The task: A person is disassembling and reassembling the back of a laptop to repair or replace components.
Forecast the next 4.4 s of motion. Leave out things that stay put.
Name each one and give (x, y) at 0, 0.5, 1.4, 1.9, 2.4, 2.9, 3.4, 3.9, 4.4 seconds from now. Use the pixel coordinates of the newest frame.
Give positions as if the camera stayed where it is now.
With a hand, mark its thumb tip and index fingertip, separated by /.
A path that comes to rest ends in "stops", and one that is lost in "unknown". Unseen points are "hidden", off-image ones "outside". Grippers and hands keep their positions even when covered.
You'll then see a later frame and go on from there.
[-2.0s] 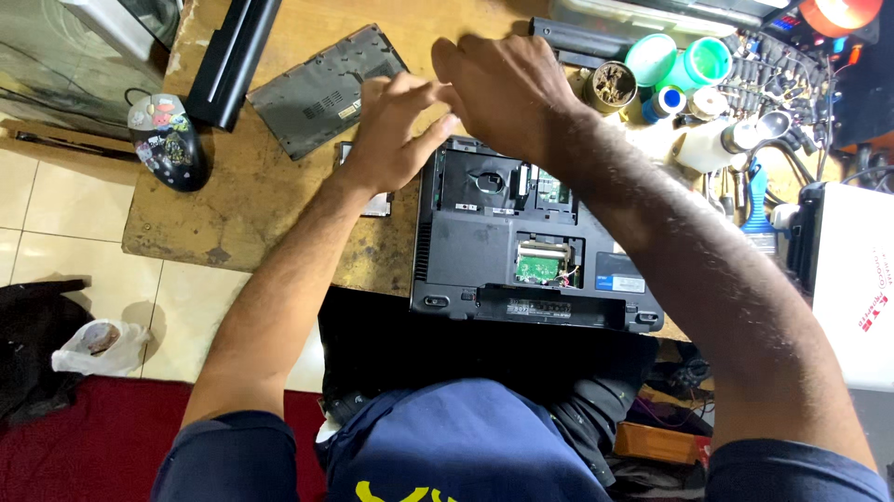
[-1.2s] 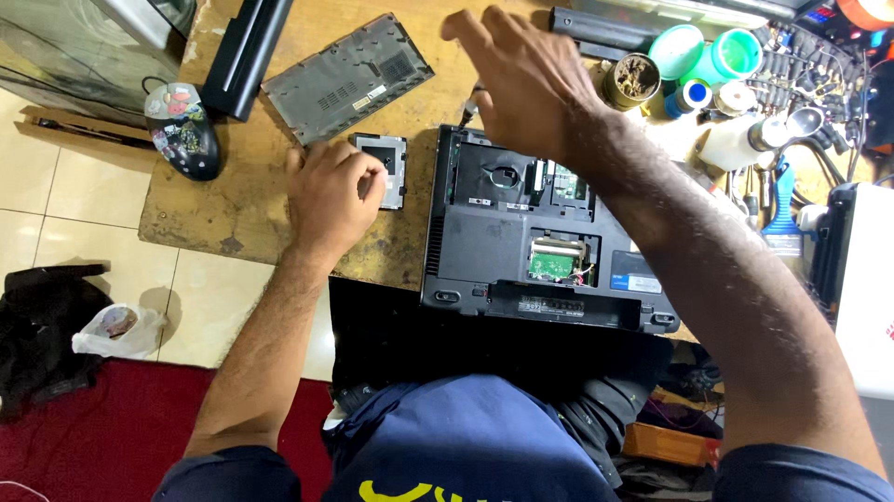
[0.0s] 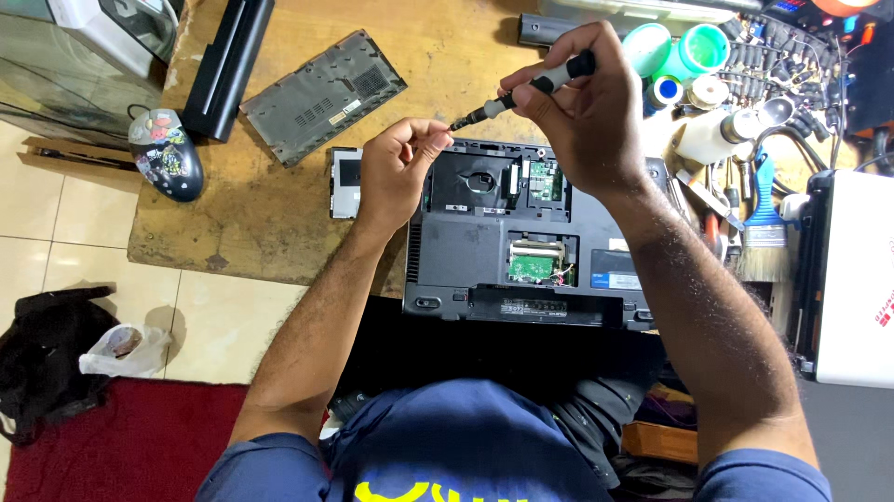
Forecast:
black and silver screwdriver: (528, 91) (496, 100) (482, 107) (489, 104) (483, 111) (476, 125) (473, 132) (475, 118) (562, 102)
left hand: (447, 134)/(449, 136) (440, 149)/(466, 148) (442, 152)/(466, 148) (500, 127)/(486, 118) (488, 127)/(489, 106) (469, 126)/(476, 93) (357, 183)/(347, 172) (346, 167)/(342, 165) (480, 152)/(476, 151)
right hand: (515, 91)/(548, 68) (484, 112)/(489, 91) (477, 120)/(473, 101) (490, 119)/(469, 80) (500, 92)/(471, 85) (457, 93)/(473, 80) (468, 101)/(467, 90) (481, 117)/(452, 68) (556, 98)/(593, 69)

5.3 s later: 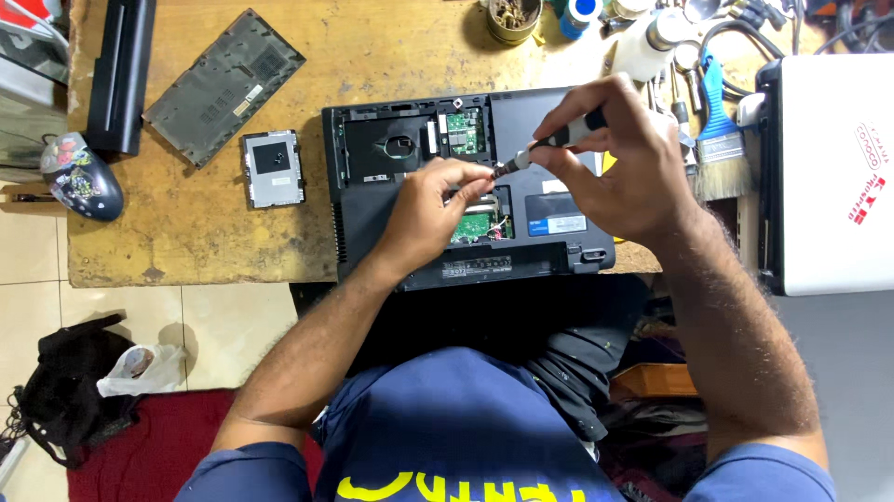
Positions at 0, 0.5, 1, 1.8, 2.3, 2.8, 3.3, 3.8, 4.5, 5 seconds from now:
black and silver screwdriver: (550, 142) (529, 157) (505, 172) (513, 174) (519, 164) (513, 96) (452, 46) (450, 45) (413, 59) (415, 49)
left hand: (491, 186)/(494, 175) (469, 196)/(503, 171) (522, 181)/(516, 156) (262, 155)/(274, 146) (282, 156)/(278, 151) (291, 123)/(303, 136) (400, 98)/(404, 100) (411, 104)/(407, 104) (403, 105)/(417, 108) (424, 75)/(419, 73)
right hand: (535, 150)/(554, 118) (517, 171)/(517, 152) (501, 161)/(502, 140) (508, 175)/(489, 134) (519, 177)/(499, 134) (484, 115)/(498, 59) (441, 48)/(458, 13) (441, 51)/(455, 13) (421, 74)/(401, 53) (403, 66)/(391, 7)

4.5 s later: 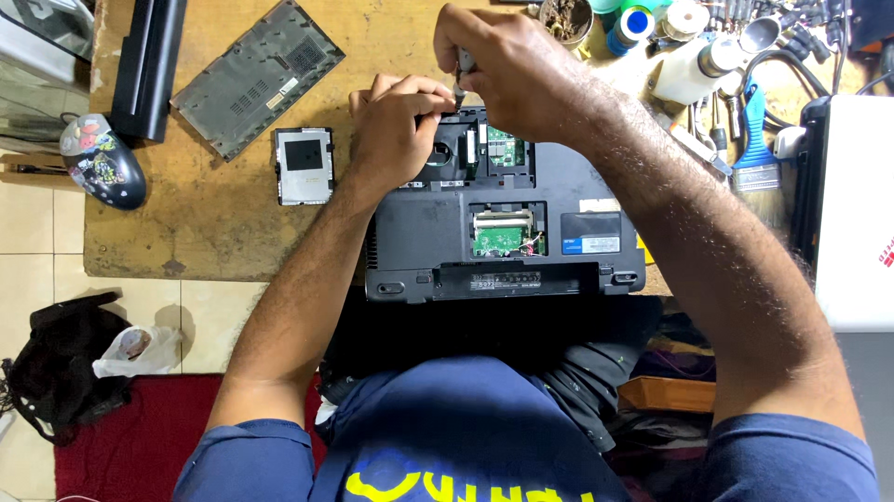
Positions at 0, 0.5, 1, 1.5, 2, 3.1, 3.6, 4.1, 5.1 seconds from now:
black and silver screwdriver: (465, 67) (466, 55) (465, 68) (460, 92) (464, 86) (484, 101) (571, 52) (606, 44) (542, 64)
left hand: (441, 109)/(455, 112) (471, 82)/(466, 80) (477, 85)/(471, 69) (369, 118)/(366, 100) (296, 157)/(308, 172) (469, 105)/(469, 126) (529, 118)/(522, 110) (513, 100)/(516, 110) (482, 111)/(507, 95)
right hand: (469, 82)/(456, 61) (453, 72)/(449, 12) (478, 55)/(441, 25) (444, 62)/(469, 55) (467, 68)/(446, 41) (492, 115)/(488, 111) (582, 16)/outside (594, 34)/(641, 12) (536, 68)/(552, 47)

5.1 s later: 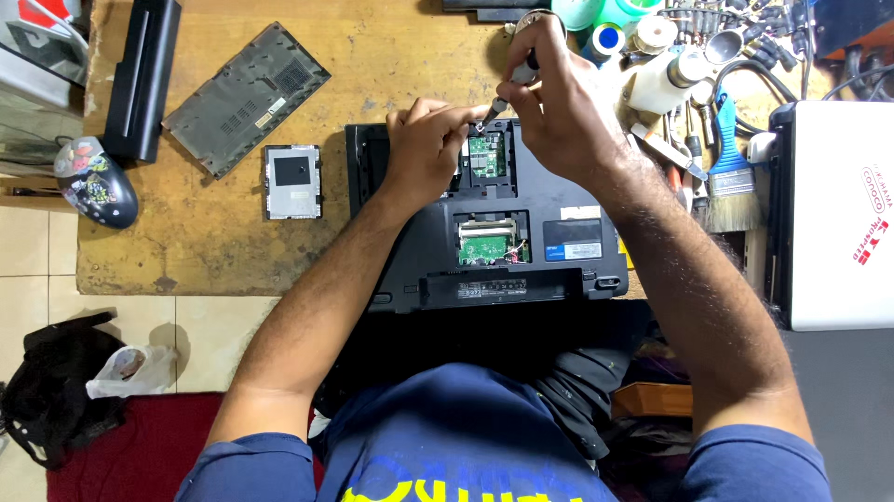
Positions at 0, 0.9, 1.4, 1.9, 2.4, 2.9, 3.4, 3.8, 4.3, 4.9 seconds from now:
black and silver screwdriver: (514, 81) (496, 101) (487, 114) (495, 92) (504, 72) (579, 67) (594, 64) (583, 70) (562, 65) (558, 72)
left hand: (463, 125)/(487, 110) (510, 112)/(501, 84) (480, 103)/(478, 79) (309, 159)/(299, 161) (341, 137)/(348, 150) (507, 123)/(492, 122) (507, 110)/(497, 115) (520, 120)/(502, 123) (510, 121)/(498, 121) (505, 129)/(508, 122)
right hand: (508, 84)/(522, 65) (493, 66)/(505, 65) (462, 71)/(487, 66) (493, 97)/(462, 55) (498, 77)/(503, 50) (566, 73)/(605, 37) (584, 67)/(629, 35) (572, 80)/(598, 43) (555, 67)/(568, 37) (546, 84)/(561, 51)

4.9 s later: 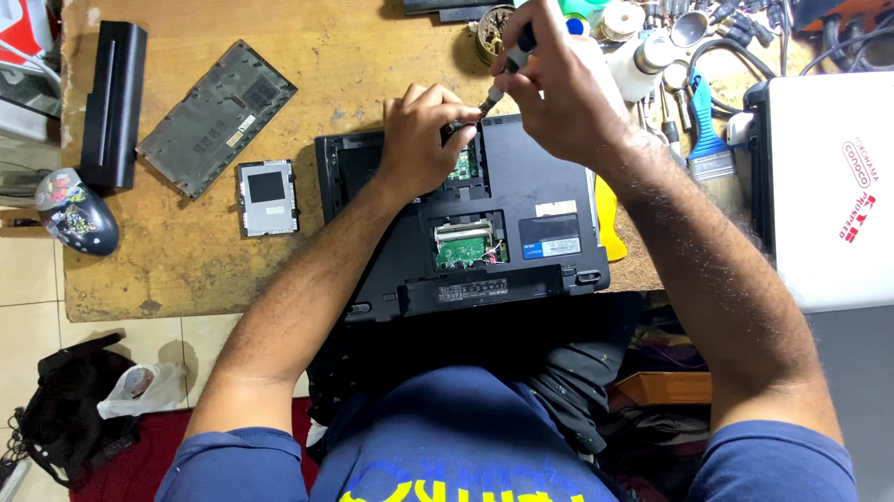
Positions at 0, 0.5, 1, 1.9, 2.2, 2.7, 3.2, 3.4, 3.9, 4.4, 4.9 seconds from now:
black and silver screwdriver: (508, 68) (495, 72) (501, 59) (489, 98) (495, 82) (491, 67) (486, 94) (489, 90) (489, 93) (492, 84) (507, 81)
small laptop cover panel with silver lining: (267, 198) (267, 198) (267, 198) (267, 198) (267, 198) (267, 198) (267, 198) (263, 201) (262, 198) (275, 201) (253, 210)
left hand: (473, 128)/(476, 120) (450, 129)/(477, 128) (501, 94)/(490, 85) (503, 96)/(500, 72) (503, 96)/(489, 89) (489, 92)/(471, 29) (283, 198)/(261, 166) (300, 211)/(246, 187) (284, 222)/(236, 193) (295, 219)/(249, 182) (247, 226)/(237, 209)
right hand: (499, 81)/(508, 47) (499, 87)/(489, 58) unknown

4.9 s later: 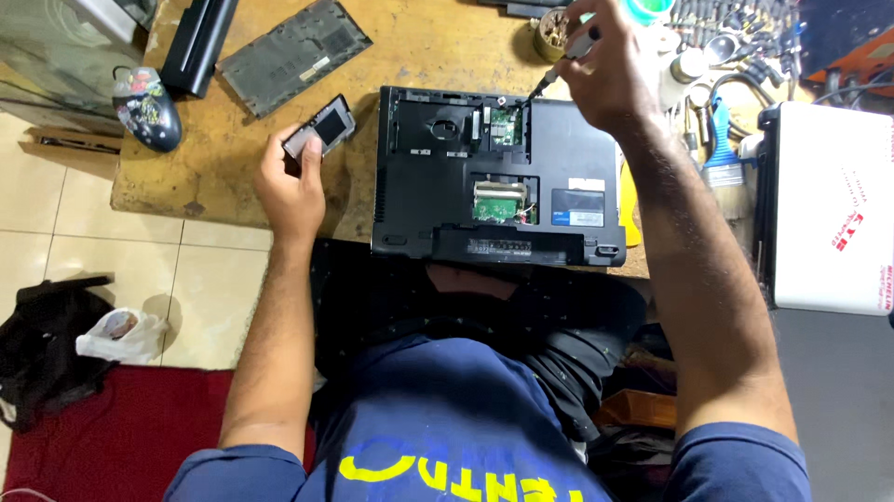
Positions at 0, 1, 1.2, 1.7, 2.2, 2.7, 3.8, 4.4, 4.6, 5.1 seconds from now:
black and silver screwdriver: (566, 57) (539, 202) (526, 204) (537, 218) (536, 215) (547, 220) (589, 246) (530, 125) (525, 122) (509, 136)
small laptop cover panel with silver lining: (320, 130) (489, 196) (482, 190) (491, 196) (491, 195) (497, 200) stops
large dark vented laptop cover panel: (293, 56) (293, 56) (293, 56) (293, 56) (293, 56) (293, 56) (376, 39) (466, 129) stops
left hand: (312, 142)/(305, 127) (478, 233)/(475, 179) (472, 222)/(468, 188) (477, 222)/(478, 197) (480, 209)/(479, 200) (472, 222)/(474, 203) (347, 45)/(348, 53) (456, 185)/(466, 147) (468, 181)/(468, 132) (460, 122)/(461, 98)
right hand: (557, 64)/(573, 19) (510, 233)/(507, 186) (503, 226)/(504, 182) (515, 225)/(510, 192) (532, 220)/(514, 196) (540, 222)/(531, 187) (554, 237)/(556, 216) (500, 167)/(507, 103) (495, 164)/(498, 99) (494, 131)/(498, 102)

